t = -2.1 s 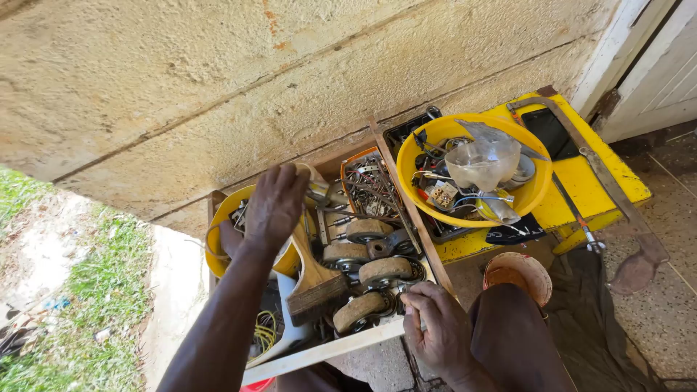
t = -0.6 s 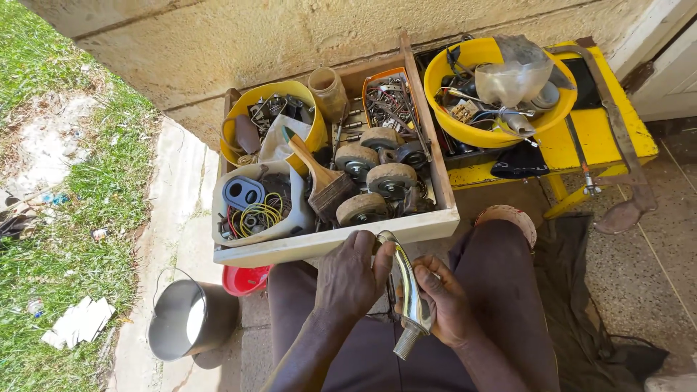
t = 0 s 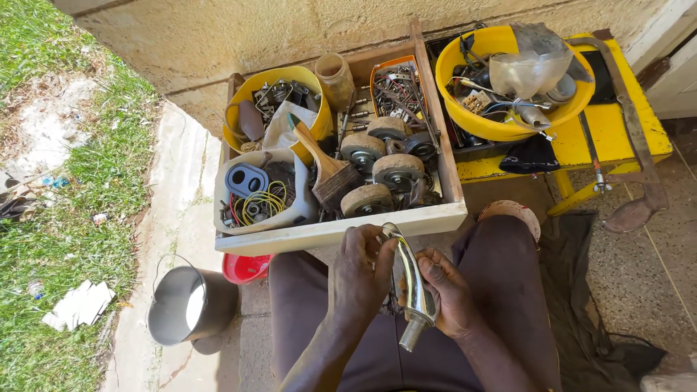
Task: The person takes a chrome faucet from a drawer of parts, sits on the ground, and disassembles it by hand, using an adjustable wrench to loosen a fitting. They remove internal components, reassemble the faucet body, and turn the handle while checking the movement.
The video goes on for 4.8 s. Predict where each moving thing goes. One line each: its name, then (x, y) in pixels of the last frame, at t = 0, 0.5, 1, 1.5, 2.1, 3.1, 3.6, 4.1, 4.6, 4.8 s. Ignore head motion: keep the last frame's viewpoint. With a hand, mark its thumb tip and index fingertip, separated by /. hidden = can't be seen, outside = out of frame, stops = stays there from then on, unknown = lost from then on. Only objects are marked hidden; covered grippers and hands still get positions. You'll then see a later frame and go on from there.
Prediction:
chrome faucet: (414, 292) (411, 293) (417, 293) (380, 327) (380, 331) (378, 325) (373, 328) (372, 332) (368, 330) (366, 317)
small round faucet aerator: hidden (382, 232) (381, 235) (376, 263) (381, 266) (405, 269) (407, 270) (404, 280) stops
left hand: (393, 244)/(378, 236) (385, 238)/(372, 241) (379, 241)/(392, 224) (386, 269)/(385, 249) (382, 289)/(377, 254) (373, 284)/(386, 256) (372, 284)/(389, 257) (374, 292)/(391, 263) (368, 288)/(381, 259) (357, 275)/(362, 247)
right hand: (425, 263)/(415, 263) (420, 269)/(414, 266) (420, 263)/(396, 264) (385, 307)/(384, 289) (382, 274)/(390, 259) (415, 274)/(399, 260) (419, 270)/(398, 260) (416, 283)/(399, 268) stops

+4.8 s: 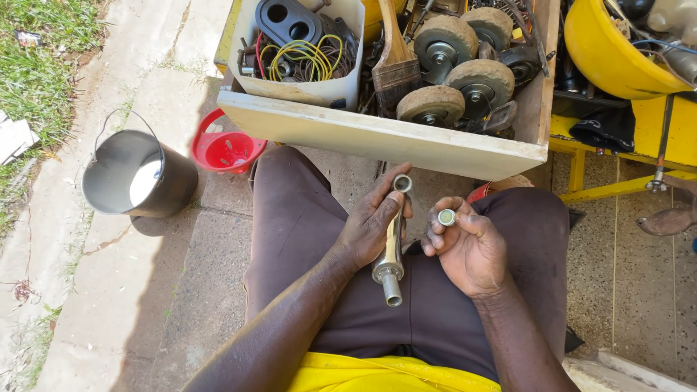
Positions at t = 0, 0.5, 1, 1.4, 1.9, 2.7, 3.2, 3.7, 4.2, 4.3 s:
chrome faucet: (391, 244) (390, 243) (389, 253) (386, 261) (389, 257) (395, 266) (389, 265) (384, 211) (388, 204) (384, 202)
small round faucet aerator: (446, 218) (434, 216) (430, 213) (440, 209) (430, 210) (425, 218) (420, 214) (410, 213) (413, 208) (409, 205)
shallow yellow bowl of scrap parts: (641, 35) (641, 35) (641, 35) (641, 35) (641, 35) (641, 35) (641, 35) (652, 32) (679, 8) outside
left hand: (397, 195)/(409, 166) (388, 190)/(392, 165) (397, 201)/(407, 184) (411, 214)/(413, 202) (405, 207)/(406, 217) (429, 230)/(424, 212) (420, 227)/(415, 213) (415, 221)/(409, 209) (417, 216)/(414, 204) (416, 213)/(408, 202)
right hand: (461, 219)/(440, 205) (446, 220)/(429, 202) (440, 218)/(429, 202) (449, 212)/(439, 199) (436, 215)/(430, 200) (436, 223)/(429, 212) (511, 197)/(505, 191) (662, 64)/(626, 69) (664, 53)/(622, 52) (663, 27)/(638, 32)

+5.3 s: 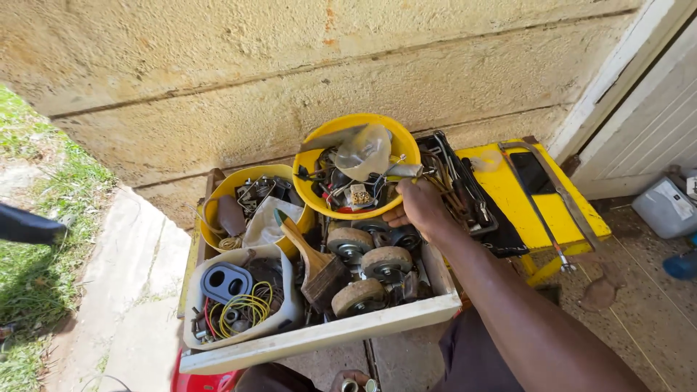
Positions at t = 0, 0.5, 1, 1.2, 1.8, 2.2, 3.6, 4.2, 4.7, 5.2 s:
chrome faucet: hidden hidden (351, 388) outside outside outside outside outside outside outside
small round faucet aerator: hidden hidden (371, 380) (382, 376) (380, 388) outside outside outside outside outside
shallow yellow bowl of scrap parts: (357, 167) (369, 163) (372, 172) stops
right hand: (398, 186)/(395, 192) (403, 182)/(401, 192) (433, 234)/(436, 214) (408, 353)/(403, 350) (391, 386)/(383, 384) outside/(377, 385) outside outside outside (390, 389)/outside

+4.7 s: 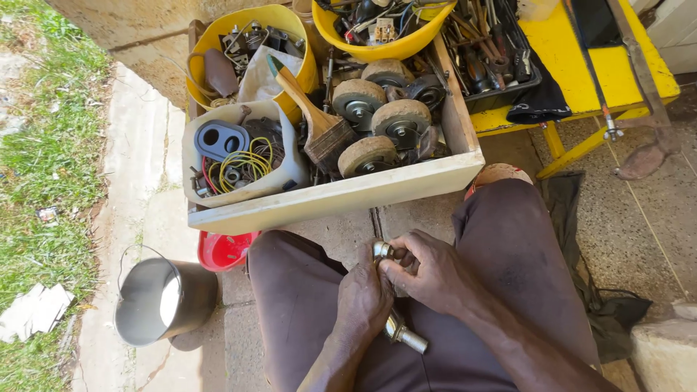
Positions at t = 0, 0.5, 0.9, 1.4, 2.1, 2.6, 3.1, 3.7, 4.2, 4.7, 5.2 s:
chrome faucet: (391, 318) (394, 320) (394, 322) (380, 283) (384, 250) (374, 263) (394, 309) (394, 322) (395, 323) (383, 310) (360, 291)
small round faucet aerator: (384, 250) (388, 250) (386, 251) (389, 250) (407, 240) (393, 238) (391, 242) (388, 250) (391, 250) (369, 244) (329, 236)
left hand: (389, 261)/(382, 247) (392, 263)/(384, 240) (392, 262)/(387, 248) (387, 262)/(373, 227) (378, 239)/(387, 227) (370, 249)/(378, 237) (390, 259)/(377, 227) (390, 267)/(375, 233) (386, 266)/(380, 229) (369, 256)/(363, 232) (334, 246)/(319, 225)
right hand: (387, 266)/(390, 251) (396, 242)/(409, 258) (386, 260)/(398, 255) (388, 255)/(403, 267) (410, 240)/(421, 254) (405, 248)/(409, 250) (394, 253)/(399, 252) (393, 262)/(399, 259) (392, 259)/(400, 248) (396, 258)/(406, 275) (379, 310)/(386, 322)

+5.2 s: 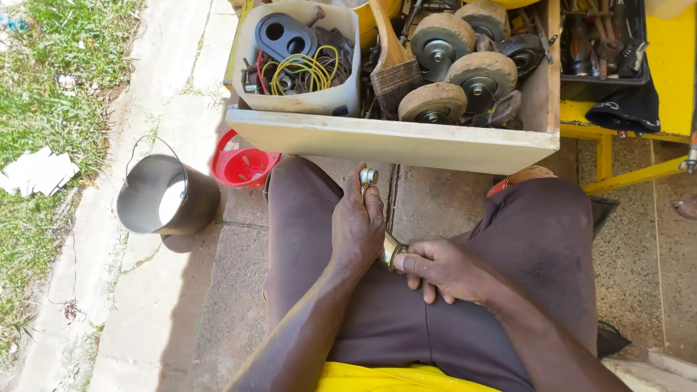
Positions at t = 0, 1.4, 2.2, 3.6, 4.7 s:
left hand: (373, 188)/(363, 162) (365, 187)/(369, 169) (379, 187)/(378, 170) (376, 184)/(382, 192) (376, 187)/(383, 189)
right hand: (399, 263)/(400, 277) (424, 249)/(412, 211) (439, 242)/(420, 209) (413, 256)/(420, 220) (402, 277)/(391, 257)

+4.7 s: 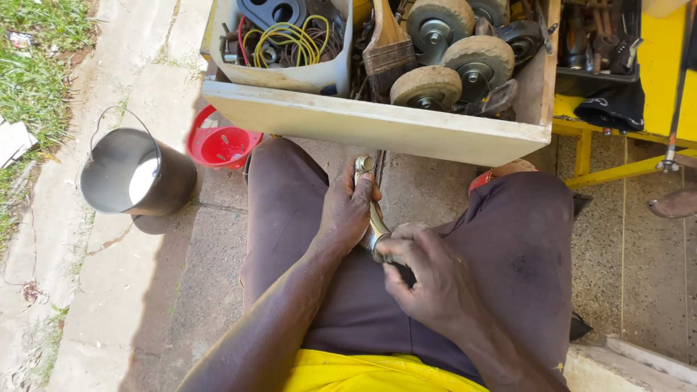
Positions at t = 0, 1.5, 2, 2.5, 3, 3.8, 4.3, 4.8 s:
chrome faucet: (375, 229) (371, 230) (374, 232) (389, 222) (385, 225) (389, 235) (427, 214) (425, 212)
small round faucet aerator: (366, 163) (356, 164) (362, 165) (378, 159) (375, 154) (390, 170) (475, 162) (462, 157)
left hand: (368, 174)/(376, 176) (356, 173)/(364, 176) (361, 177)/(370, 176) (384, 176)/(378, 153) (374, 166)/(383, 143) (351, 163)/(402, 171) (413, 229)/(412, 190) (398, 199)/(399, 165)
right hand: (391, 268)/(381, 248) (386, 266)/(385, 219) (387, 263)/(384, 212) (420, 252)/(421, 212) (413, 255)/(413, 217) (384, 271)/(398, 225) (411, 250)/(429, 206) (408, 242)/(437, 197)

